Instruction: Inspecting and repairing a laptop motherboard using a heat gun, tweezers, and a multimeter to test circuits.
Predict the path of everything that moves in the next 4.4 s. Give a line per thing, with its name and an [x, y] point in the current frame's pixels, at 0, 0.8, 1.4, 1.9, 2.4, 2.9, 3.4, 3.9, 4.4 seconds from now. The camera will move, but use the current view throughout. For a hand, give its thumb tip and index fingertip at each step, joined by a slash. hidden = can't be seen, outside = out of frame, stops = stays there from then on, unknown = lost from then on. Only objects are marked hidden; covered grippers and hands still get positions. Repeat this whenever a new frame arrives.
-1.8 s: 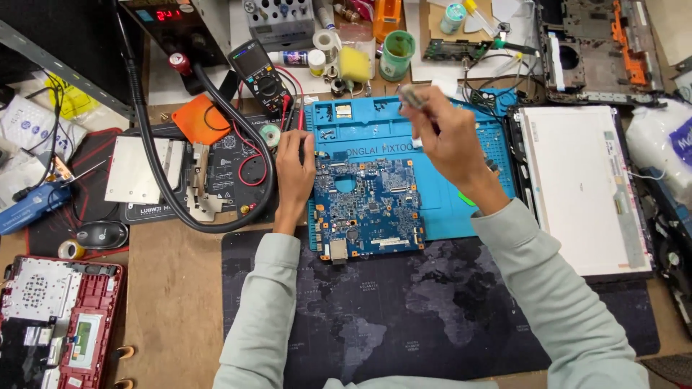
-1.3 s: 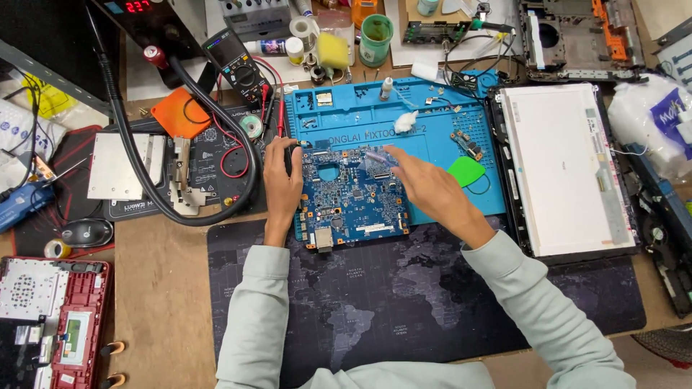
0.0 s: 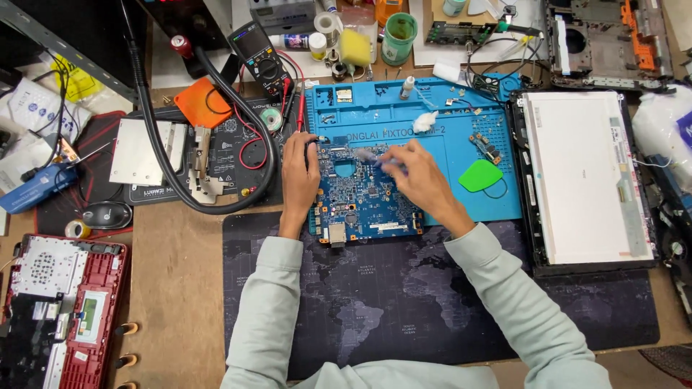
purple toothbrush: [384, 161] [368, 154] [365, 152] [374, 192] [398, 212] [403, 231] [430, 193] [446, 150] [395, 197]
left hand: [312, 145]/[316, 137] [306, 149]/[315, 137] [294, 156]/[310, 136] [296, 155]/[312, 137] [307, 147]/[317, 137] stops
right hand: [386, 167]/[385, 164] [368, 153]/[366, 152] [362, 153]/[360, 151] [375, 193]/[374, 192] [399, 215]/[397, 215] [406, 230]/[405, 229] [434, 194]/[431, 190] [444, 153]/[442, 150] [393, 198]/[391, 200]

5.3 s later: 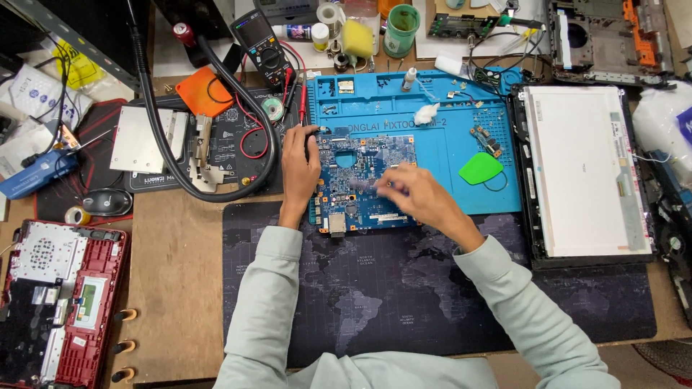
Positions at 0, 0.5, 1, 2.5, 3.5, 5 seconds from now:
purple toothbrush: [387, 188] [375, 215] [373, 181] [399, 131] [433, 185] [423, 171]
left hand: [310, 136]/[318, 129] [311, 147]/[316, 133] [299, 158]/[309, 145] [307, 161]/[313, 144] [321, 150]/[322, 134] [320, 153]/[322, 137]
right hand: [382, 190]/[383, 191] [373, 217]/[375, 217] [362, 185]/[365, 184] [396, 132]/[395, 133] [436, 186]/[437, 183] [424, 180]/[425, 177]

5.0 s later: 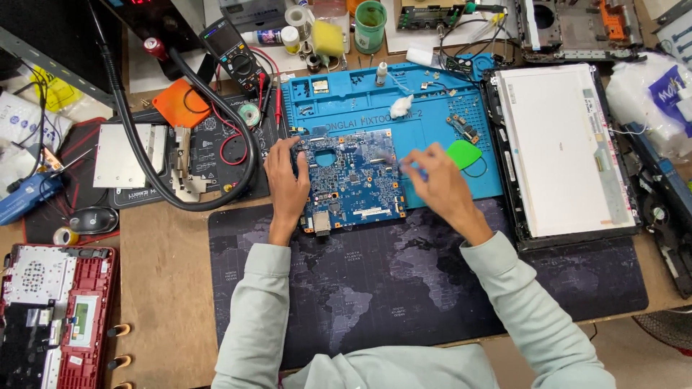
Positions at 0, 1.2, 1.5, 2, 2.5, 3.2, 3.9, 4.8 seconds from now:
purple toothbrush: [404, 163] [455, 147] stops
white cotton wad: [401, 107] [401, 107] [388, 112] [355, 143] [361, 139] [441, 100] stops
red multimeter probe: [278, 105] [278, 105] [278, 105] [278, 105] [278, 105] [278, 105] hidden [273, 75]
left hand: [300, 154]/[300, 138] [301, 153]/[300, 139] [299, 153]/[300, 138] [300, 153]/[300, 140] [299, 153]/[298, 139] [279, 145]/[285, 134] [271, 135]/[276, 124] [244, 161]/[239, 142]
right hand: [404, 171]/[405, 169] [410, 120]/[411, 106] [390, 111]/[388, 110] [359, 136]/[355, 141] [363, 134]/[359, 136] [329, 120]/[324, 114] [268, 110]/[265, 101] [268, 83]/[284, 62]

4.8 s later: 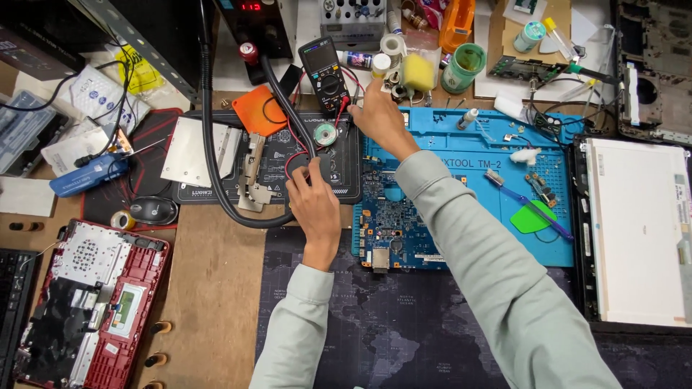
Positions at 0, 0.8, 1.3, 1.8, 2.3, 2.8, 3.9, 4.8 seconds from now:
red multimeter probe: [356, 99] [360, 97] [330, 69] [457, 74] [450, 244] [459, 271] [437, 254] [529, 226]
black multimeter probe: hidden hidden [320, 59] [442, 69] [433, 234] [423, 271] [444, 240] [205, 286]
black heat gun hose: [257, 224] [224, 230] [234, 231] stops
left hand: [315, 182]/[317, 164] [281, 191]/[289, 177] [292, 195]/[301, 184] [288, 195]/[302, 188] [410, 264]/[420, 236] [439, 275]/[455, 256] [418, 299]/[427, 258] [180, 290]/[206, 274]
right hand: [352, 108]/[371, 89] [358, 105]/[369, 100] [324, 72]/[317, 72] [442, 92]/[429, 76] [443, 250]/[433, 237] [453, 269]/[444, 266] [441, 258]/[439, 254] [525, 219]/[528, 212]

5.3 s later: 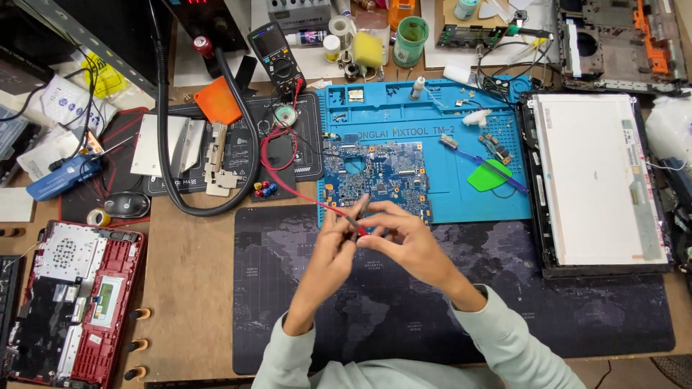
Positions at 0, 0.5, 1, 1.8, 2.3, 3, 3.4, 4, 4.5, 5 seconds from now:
purple toothbrush: [482, 162] [482, 162] [482, 162] [482, 162] [482, 162] [445, 111] outside outside hidden hidden
red multimeter probe: [358, 228] [379, 217] [370, 217] [417, 206] [373, 197] [318, 133] [314, 133] [308, 132] [331, 128] [344, 133]
black multimeter probe: [357, 211] [379, 202] [332, 213] [239, 232] [342, 188] [289, 127] [286, 124] [282, 125] [306, 125] [337, 136]
left hand: [357, 243]/[372, 195] [360, 217]/[350, 216] [303, 210]/[311, 207] [237, 219]/[265, 220] [359, 179]/[365, 190] [282, 115]/[300, 124] [289, 117]/[304, 127] [286, 118]/[300, 127] [308, 119]/[326, 126] [350, 122]/[362, 139]
right hand: [360, 242]/[354, 222] [374, 222]/[370, 212] [378, 224]/[373, 212] [401, 210]/[405, 198] [445, 164]/[445, 153] [445, 121]/[443, 104] outside outside outside [412, 92]/[425, 70]

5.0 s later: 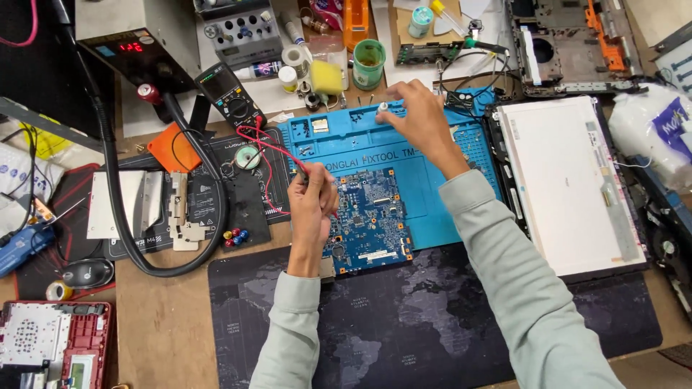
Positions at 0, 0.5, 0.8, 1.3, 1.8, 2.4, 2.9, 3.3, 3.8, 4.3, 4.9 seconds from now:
red multimeter probe: [310, 176] [325, 199] [320, 217] [319, 235] [317, 245] [316, 245] [319, 241] [322, 234] [336, 217] [333, 216] [386, 196]
black multimeter probe: [304, 180] [321, 206] [316, 224] [315, 242] [312, 253] [312, 253] [315, 252] [320, 242] [326, 215] [311, 204] [337, 223]
small bottle with white cap: [383, 112] [363, 161] [354, 201] [354, 222] [353, 234] [354, 233] [357, 234] [364, 222] [402, 104] [393, 92] [393, 92]
left hand: [316, 164]/[330, 181] [346, 186]/[338, 162] [349, 210]/[348, 194] [352, 229]/[350, 211] [353, 239]/[349, 219] [352, 239]/[350, 220] [355, 243]/[352, 225] [359, 225]/[355, 209] [324, 199]/[336, 190] [313, 195]/[321, 185] [343, 225]/[360, 214]
right hand: [378, 118]/[388, 94] [360, 167]/[366, 154] [364, 223]/[363, 203] [400, 212]/[391, 203] [388, 224]/[382, 215] [391, 224]/[387, 215] [390, 228]/[388, 216] [375, 231]/[376, 199] [399, 107]/[405, 99] [391, 101]/[403, 72] [382, 207]/[382, 203]

